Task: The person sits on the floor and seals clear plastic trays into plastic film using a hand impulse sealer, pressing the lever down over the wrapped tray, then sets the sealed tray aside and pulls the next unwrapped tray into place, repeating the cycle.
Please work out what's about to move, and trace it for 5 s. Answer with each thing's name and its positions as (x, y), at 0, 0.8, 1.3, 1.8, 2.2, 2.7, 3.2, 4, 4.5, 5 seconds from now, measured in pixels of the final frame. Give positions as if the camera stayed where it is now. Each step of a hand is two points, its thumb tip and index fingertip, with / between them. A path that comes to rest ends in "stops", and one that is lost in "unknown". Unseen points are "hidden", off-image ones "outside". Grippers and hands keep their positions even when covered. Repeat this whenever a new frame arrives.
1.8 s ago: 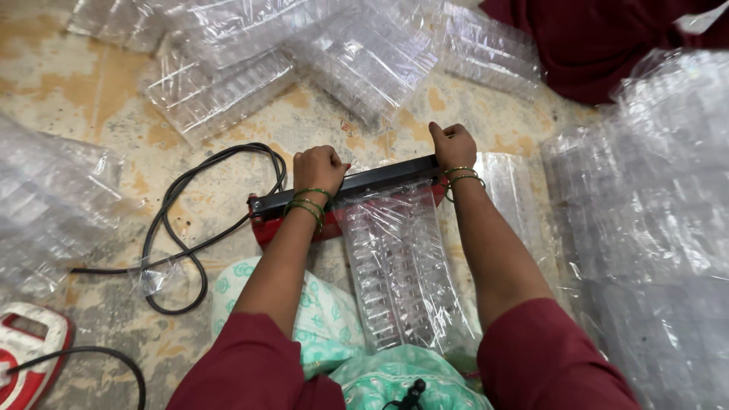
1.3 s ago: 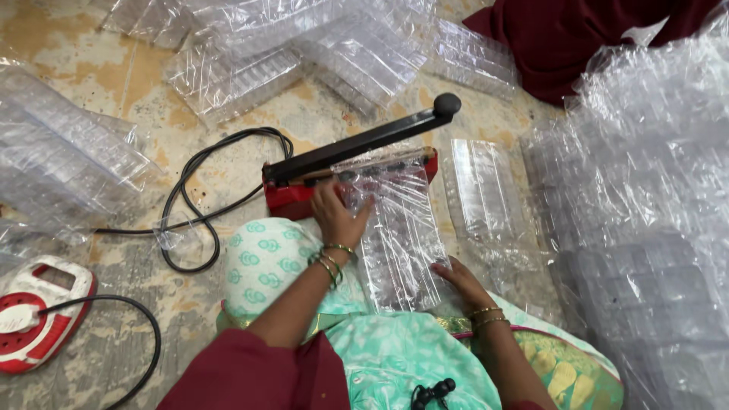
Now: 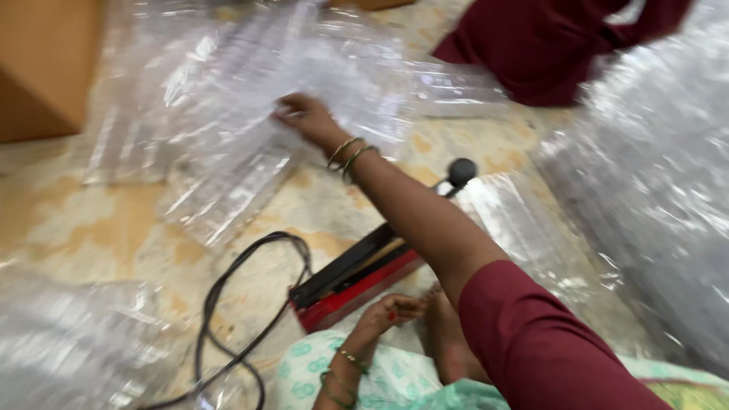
clear plastic tray in film: (251, 85) (232, 122) stops
clear plastic tray in film: hidden hidden (630, 224) (513, 343) (556, 377) (550, 274) (490, 275) (442, 314) stops
left hand: (392, 313)/(415, 304) (388, 315)/(387, 302) (596, 409)/(469, 243) outside (548, 383)/(562, 367) (580, 134)/(555, 148) (417, 183)/(402, 184) (350, 230)/(347, 228) (359, 236)/(345, 236) (359, 251)/(344, 252)
right hand: (278, 112)/(276, 96) outside outside (632, 297)/(584, 304) (680, 343)/(691, 296) (537, 326)/(528, 306) (523, 301)/(511, 285) (501, 329)/(496, 313) (435, 151)/(438, 168) (431, 181)/(440, 191)

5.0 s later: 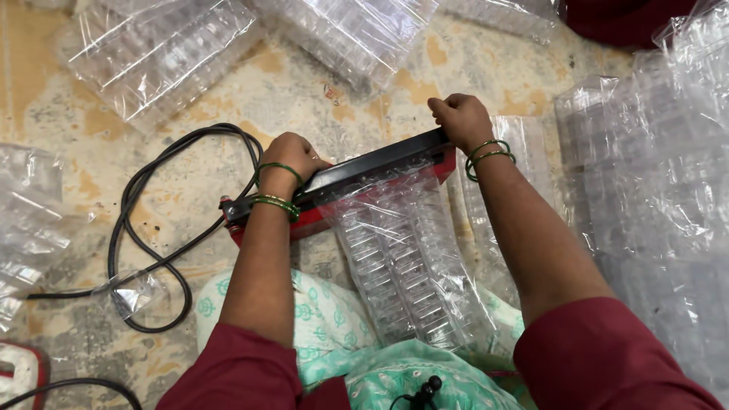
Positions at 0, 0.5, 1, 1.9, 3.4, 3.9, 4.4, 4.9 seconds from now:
clear plastic tray in film: (404, 264) (404, 264) (400, 253) outside outside stops
clear plastic tray in film: hidden hidden hidden hidden outside (532, 247) (490, 326) (492, 319)
left hand: (329, 167)/(311, 163) (326, 162)/(305, 159) (378, 249)/(329, 221) outside (533, 340)/(508, 194) (460, 280)/(393, 150) (509, 373)/(524, 338) (468, 320)/(474, 314)
right hand: (434, 102)/(440, 117) (433, 93)/(443, 114) (470, 88)/(478, 78) (494, 262)/(490, 256) outside outside/(711, 389) outside outside/(678, 393)

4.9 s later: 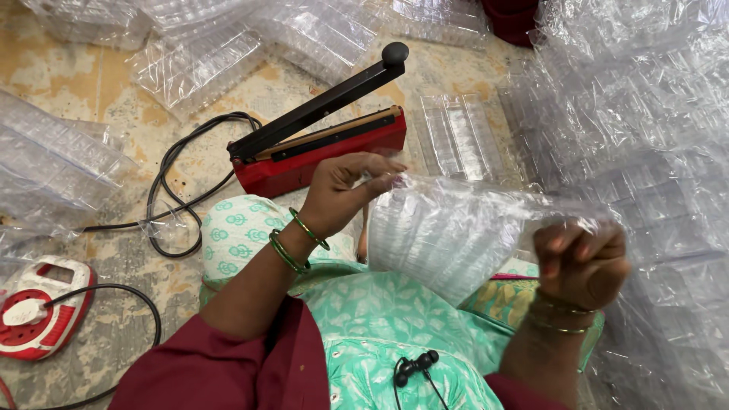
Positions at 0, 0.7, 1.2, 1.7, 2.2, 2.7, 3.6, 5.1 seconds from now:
red impulse sealer with black lever: (316, 110) (316, 110) (316, 110) (316, 110) (316, 110) (324, 115) (327, 134) (315, 112)
clear plastic tray in film: (444, 237) (451, 180) (425, 208) (384, 205) (377, 219) (381, 218) (382, 228) (383, 207)
left hand: (391, 183)/(396, 180) (437, 56)/(421, 46) (396, 95)/(388, 94) (317, 118)/(304, 120) (314, 120)/(306, 126) (314, 126)/(305, 135) (310, 142)/(300, 151) (365, 222)/(348, 205)
right hand: (613, 263)/(585, 252) (484, 219)/(479, 204) (458, 229)/(453, 223) (429, 214)/(422, 206) (414, 221)/(418, 221) (385, 30)/(390, 52) (385, 78)/(398, 104) (427, 261)/(436, 229)

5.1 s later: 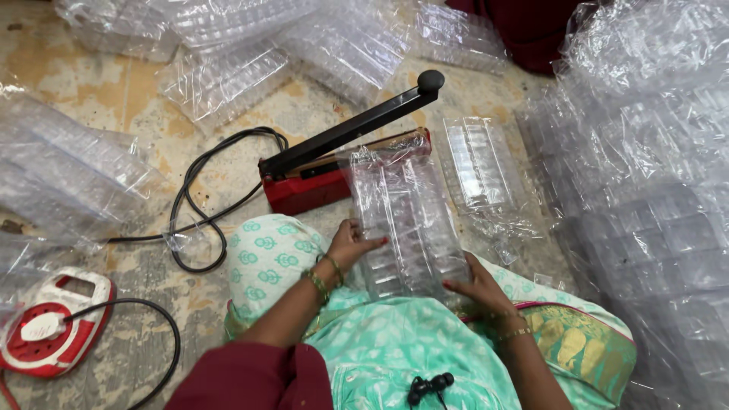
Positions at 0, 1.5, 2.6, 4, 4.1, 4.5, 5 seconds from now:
clear plastic tray in film: (404, 228) (240, 10) stops
clear plastic tray in film: hidden hidden hidden (489, 280) (501, 271) (490, 216) (440, 215)
left hand: (383, 241)/(365, 222) (370, 246)/(372, 229) (412, 222)/(370, 148) (488, 222)/(496, 213) (543, 223)/(551, 211) (566, 78)/(545, 73) (390, 110)/(387, 109)
right hand: (446, 283)/(453, 251) (562, 115)/(549, 108) unknown

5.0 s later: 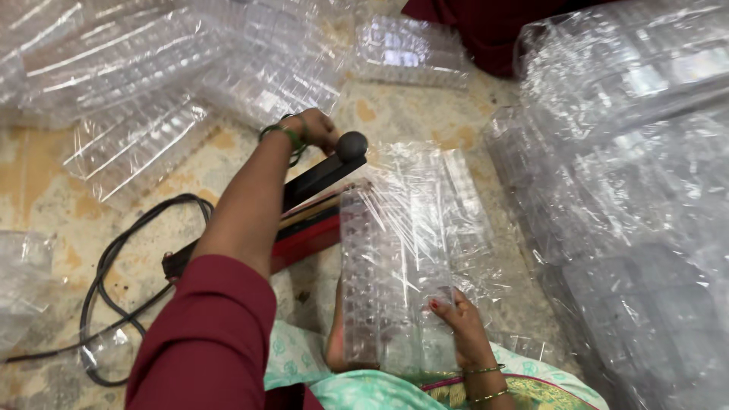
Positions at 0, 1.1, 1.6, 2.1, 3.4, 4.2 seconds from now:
red impulse sealer with black lever: (290, 196) (290, 196) (294, 206) (297, 220) (282, 211) (262, 208)
clear plastic tray in film: (399, 273) (342, 304) (345, 300) (345, 298) (345, 298) (374, 269)
left hand: (339, 145)/(336, 143) (284, 178)/(277, 180) (288, 187)/(279, 191) (287, 202)/(278, 209) (281, 176)/(271, 181) (333, 295)/(331, 261)
right hand: (435, 305)/(433, 289) (422, 274)/(422, 268) (363, 127)/(369, 140) (377, 158)/(373, 165) (384, 248)/(401, 222) (437, 349)/(445, 295)

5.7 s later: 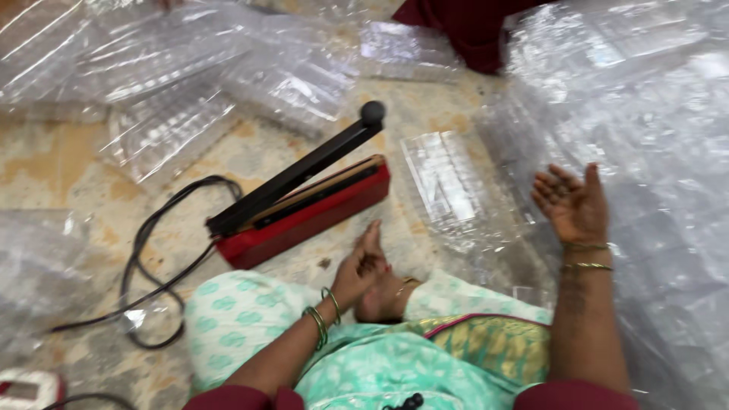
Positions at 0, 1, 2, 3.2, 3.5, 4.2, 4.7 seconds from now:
clear plastic tray in film: hidden (554, 44) (399, 331) (432, 221) (427, 213) (414, 236) (360, 252)
left hand: (385, 271)/(381, 258) (415, 284)/(394, 252) (318, 286)/(339, 279) (392, 106)/(382, 110) (397, 117)/(388, 116) (354, 136)/(351, 133) (275, 178)/(273, 179)
right hand: (596, 162)/(551, 164) (612, 69)/(566, 82) (579, 341)/(533, 298) (455, 263)/(450, 240) (460, 246)/(453, 235) (457, 252)/(450, 248) (413, 262)/(406, 256)

